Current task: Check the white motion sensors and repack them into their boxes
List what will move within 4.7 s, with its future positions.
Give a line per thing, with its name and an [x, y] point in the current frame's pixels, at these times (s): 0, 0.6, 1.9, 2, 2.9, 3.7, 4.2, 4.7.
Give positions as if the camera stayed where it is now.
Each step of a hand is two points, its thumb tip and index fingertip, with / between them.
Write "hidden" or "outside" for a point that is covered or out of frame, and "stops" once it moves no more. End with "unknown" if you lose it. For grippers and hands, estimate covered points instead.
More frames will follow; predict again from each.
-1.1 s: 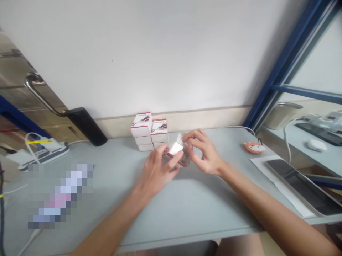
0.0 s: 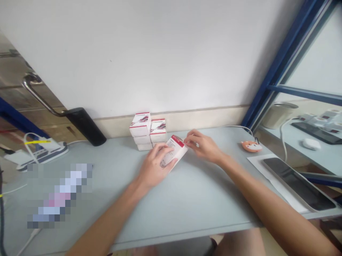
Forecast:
white and red cardboard box: [173, 151] [179, 154] [189, 154] stops
white motion sensor: hidden [201, 133] [178, 146] [182, 145] [176, 153] [171, 153] [171, 156] [178, 160]
clear plastic bag: hidden [203, 132] [181, 143] [184, 140] [209, 116] [195, 136] [196, 134] hidden
left hand: [174, 158]/[174, 152] [175, 163]/[179, 157] [163, 144]/[180, 145] [164, 144]/[181, 147] [172, 159]/[174, 147] [168, 149]/[175, 142] [182, 161]/[174, 141] [188, 166]/[183, 145]
right hand: [188, 145]/[185, 145] [212, 122]/[214, 125] [193, 129]/[192, 133] [197, 126]/[196, 129] [229, 111]/[233, 112] [201, 131]/[197, 131] [188, 138]/[172, 142] [192, 130]/[179, 136]

